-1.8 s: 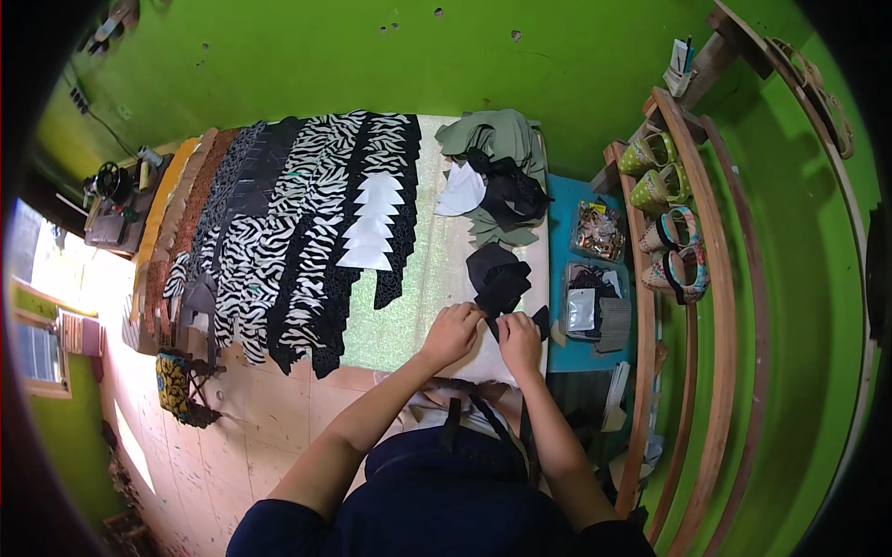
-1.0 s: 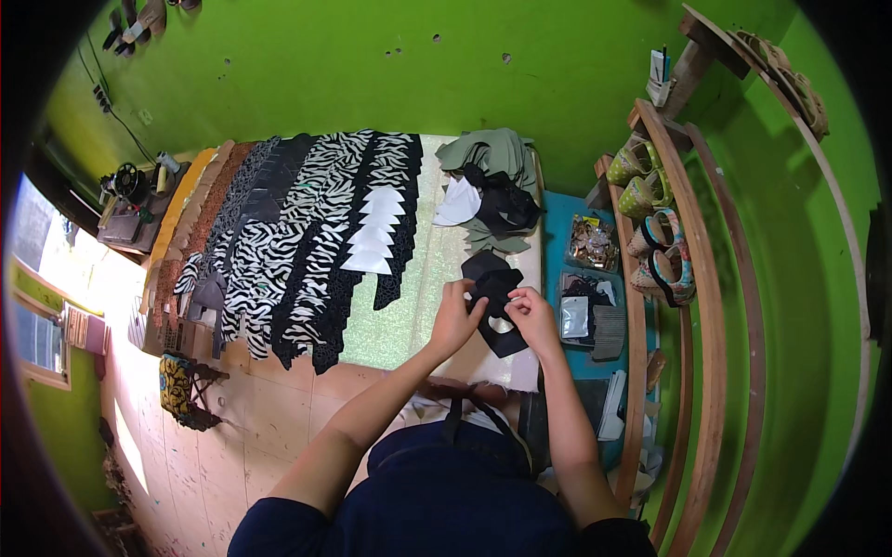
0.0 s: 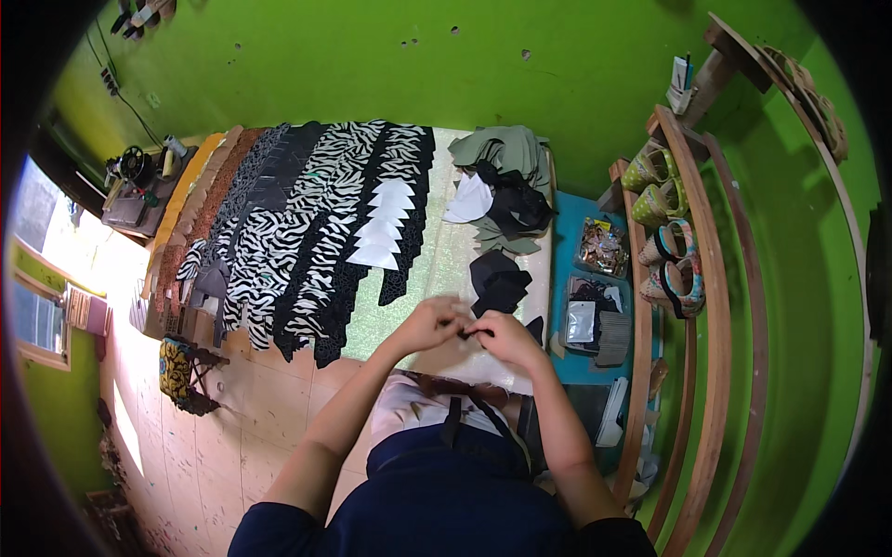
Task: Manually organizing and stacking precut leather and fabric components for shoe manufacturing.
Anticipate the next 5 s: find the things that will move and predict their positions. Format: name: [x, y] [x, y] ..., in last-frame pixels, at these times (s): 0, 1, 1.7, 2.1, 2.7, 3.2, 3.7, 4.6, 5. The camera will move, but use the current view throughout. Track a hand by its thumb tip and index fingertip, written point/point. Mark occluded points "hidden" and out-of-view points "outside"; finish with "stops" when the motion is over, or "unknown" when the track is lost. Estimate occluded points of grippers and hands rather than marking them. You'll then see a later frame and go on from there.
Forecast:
black U-shaped fabric piece: [468, 334] [389, 220] [389, 220] [389, 220] [389, 220] [389, 220] [389, 220] [421, 283] [378, 289]
white half-moon piece: hidden hidden [445, 225] [413, 233] [422, 265] [419, 267] [424, 268] [425, 267] [383, 271]
left hand: [461, 326]/[465, 315] [385, 262]/[383, 255] [424, 236]/[426, 237] [422, 229]/[433, 239] [408, 270]/[404, 270] [407, 274]/[402, 270] [405, 272]/[409, 260] [408, 280]/[399, 280] [363, 275]/[361, 284]
right hand: [477, 333]/[470, 327] [449, 253]/[461, 243] [451, 219]/[457, 223] [441, 257]/[436, 252] [442, 274]/[447, 262] [440, 280]/[439, 270] [448, 292]/[446, 281] [440, 276]/[446, 265] [403, 282]/[406, 272]

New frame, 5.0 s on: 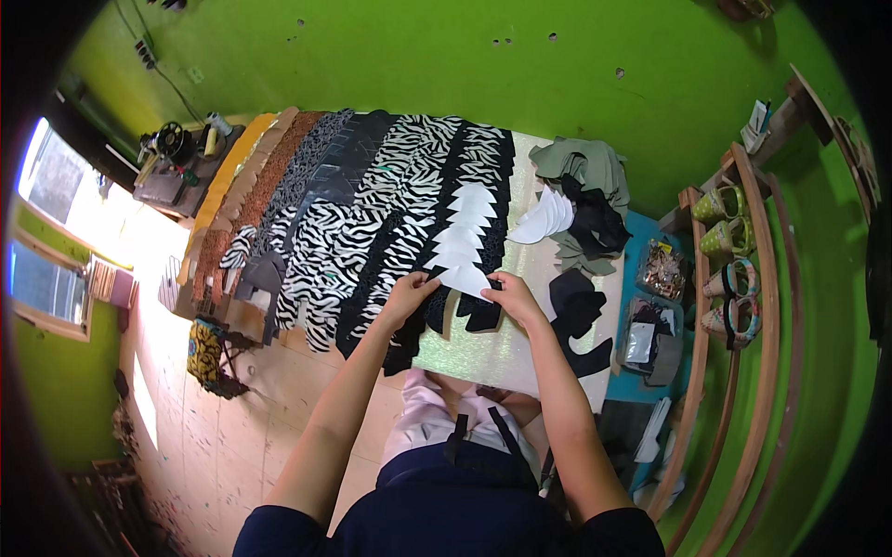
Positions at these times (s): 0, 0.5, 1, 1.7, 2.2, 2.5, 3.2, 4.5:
black U-shaped fabric piece: [583, 361] [583, 361] [583, 361] [581, 344] [534, 346] [526, 345] [549, 283] [549, 283]
white half-moon piece: [464, 280] [454, 282] [446, 281] stops
left hand: [440, 281]/[436, 290] [432, 288]/[420, 287] [474, 308]/[479, 290] [558, 342]/[560, 331] [499, 315]/[496, 308] [490, 320]/[488, 313] [503, 271]/[502, 263] [510, 305]/[505, 303]
right hand: [481, 292]/[483, 280] [472, 293]/[490, 287] [524, 324]/[539, 310] [570, 340]/[577, 341] [538, 333]/[538, 320] [535, 337]/[540, 323] [534, 271]/[545, 262] [536, 303]/[539, 298]

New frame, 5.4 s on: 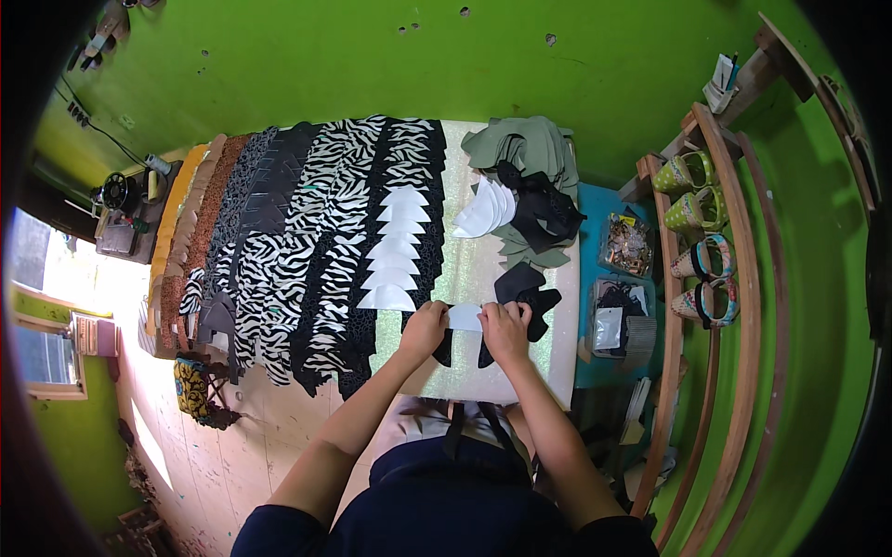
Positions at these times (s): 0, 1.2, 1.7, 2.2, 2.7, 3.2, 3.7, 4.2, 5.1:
black U-shaped fabric piece: [484, 348] [484, 348] [465, 331] [417, 328] [419, 330] [414, 323] [410, 317] stops
black U-shaped fabric piece: [539, 304] [539, 304] [539, 304] [539, 304] [539, 304] [539, 299] [552, 296] [532, 326] [483, 332]
black U-shaped fabric piece: [517, 280] [517, 280] [517, 280] [517, 280] [517, 280] [517, 280] [524, 284] [541, 341] [511, 337]
white half-moon piece: [464, 317] [470, 316] [460, 328] [392, 309] [387, 309] stops
left hand: [447, 317]/[444, 310] [446, 319]/[446, 300] [438, 326]/[429, 317] [372, 310]/[361, 291] [374, 308]/[368, 288] [447, 323]/[454, 308] [508, 313]/[508, 301] [534, 321]/[525, 292] [474, 358]/[472, 351]
right hand: [480, 316]/[487, 311] [486, 325]/[493, 300] [480, 332]/[491, 322] [419, 315]/[437, 311] [417, 319]/[424, 313] [510, 314]/[532, 297] [572, 279]/[571, 273] [539, 308]/[522, 317] [492, 336]/[509, 291]

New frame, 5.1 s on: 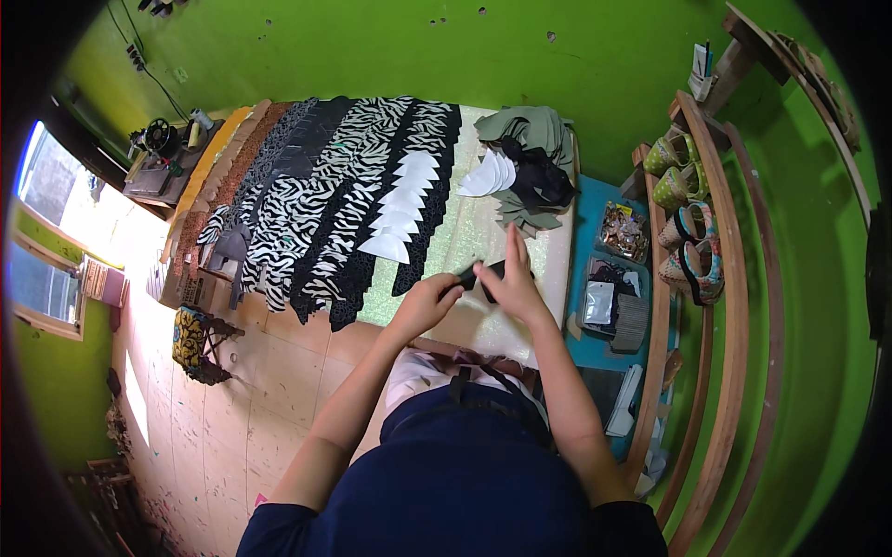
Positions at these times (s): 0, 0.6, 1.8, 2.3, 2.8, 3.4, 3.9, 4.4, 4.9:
black U-shaped fabric piece: [471, 277] [451, 288] [463, 308] stops
black U-shaped fabric piece: [495, 276] [519, 268] stops
white half-moon piece: hidden hidden hidden [474, 168] [467, 207] [454, 271] [452, 272] [454, 273] [462, 276]
left hand: [458, 292]/[457, 289] [434, 289]/[424, 288] [464, 235]/[462, 222] [471, 193]/[467, 175] [455, 219]/[449, 215] [441, 283]/[431, 284] [440, 286]/[430, 283] [439, 285]/[431, 269] [439, 282]/[449, 264]
right hand: [476, 269]/[495, 230] [476, 282]/[481, 274] [480, 222]/[483, 209] [475, 195]/[481, 189] [473, 226]/[477, 224] [469, 284]/[473, 283] [470, 288]/[474, 274] [456, 322]/[470, 289] [468, 305]/[476, 279]

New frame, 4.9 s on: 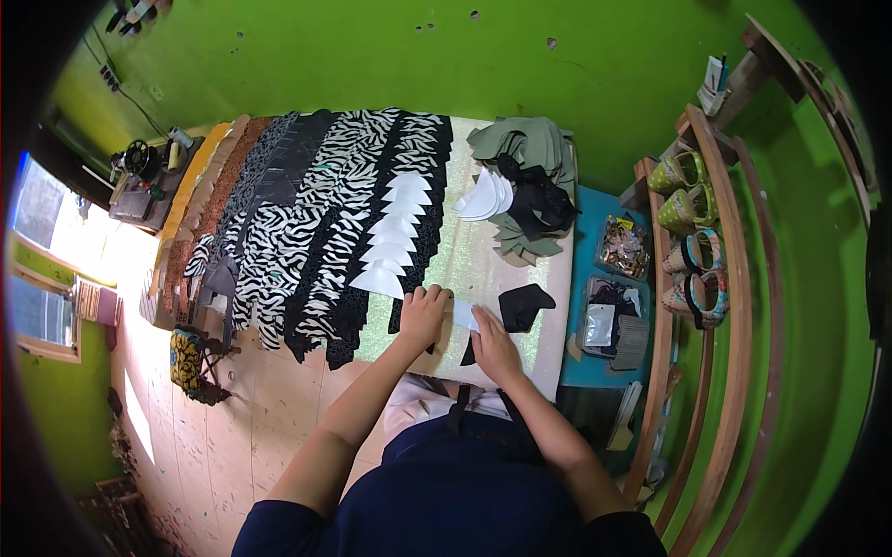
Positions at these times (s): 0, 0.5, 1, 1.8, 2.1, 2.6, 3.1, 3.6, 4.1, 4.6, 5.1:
black U-shaped fabric piece: [470, 344] [468, 341] [416, 309] [397, 323] stops
black U-shaped fabric piece: [524, 306] [524, 306] [524, 306] [524, 306] [526, 307] [508, 328] [474, 319] [466, 313] [467, 314] [466, 311] [475, 317]
white half-moon piece: [464, 315] [457, 317] [396, 292] [370, 297] stops
left hand: [438, 312]/[448, 293] [443, 308]/[447, 301] [385, 296]/[380, 274] [387, 304]/[394, 284] [439, 319]/[448, 302] [503, 305]/[502, 296] [451, 306]/[447, 299] [488, 330]/[490, 308] [492, 346]/[489, 306] [493, 345]/[490, 306] [474, 240]/[473, 231]
right hand: [470, 336]/[477, 310] [475, 324]/[478, 314] [427, 303]/[435, 285] [449, 308]/[461, 291] [516, 328]/[531, 319] [516, 312]/[515, 302] [512, 315]/[511, 303] [499, 324]/[496, 318] [498, 336]/[501, 310] [496, 320]/[500, 305] [490, 244]/[487, 237]

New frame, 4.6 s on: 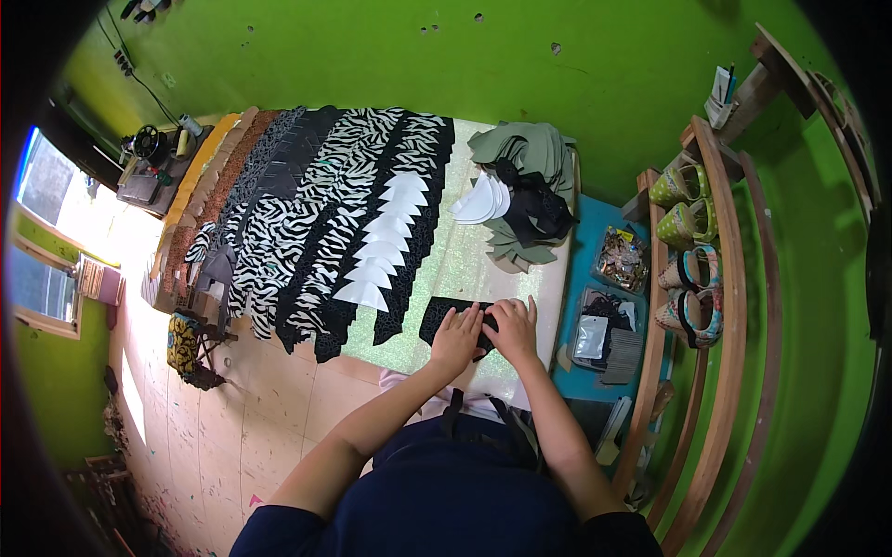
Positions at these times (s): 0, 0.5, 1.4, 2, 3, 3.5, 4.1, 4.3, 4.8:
black U-shaped fabric piece: [454, 315] [462, 321] [462, 321] [462, 321] [462, 321] [462, 321] [462, 321] [477, 331] [438, 329]
white half-moon piece: hidden hidden [465, 196] [462, 248] [464, 311] [463, 310] [468, 310] [472, 309] [443, 316]
left hand: [481, 350]/[480, 311] [468, 244]/[468, 235] [453, 203]/[450, 205] [454, 250]/[447, 234] [446, 318]/[435, 315] [443, 318]/[428, 304] [442, 316]/[435, 303] [441, 315]/[448, 298] [427, 322]/[428, 302]
right hand: [486, 326]/[490, 311] [484, 249]/[481, 242] [486, 243]/[484, 229] [479, 256]/[478, 253] [480, 320]/[488, 311] [454, 347]/[468, 310] [491, 332]/[502, 305] [489, 314]/[496, 294] [462, 322]/[467, 315]

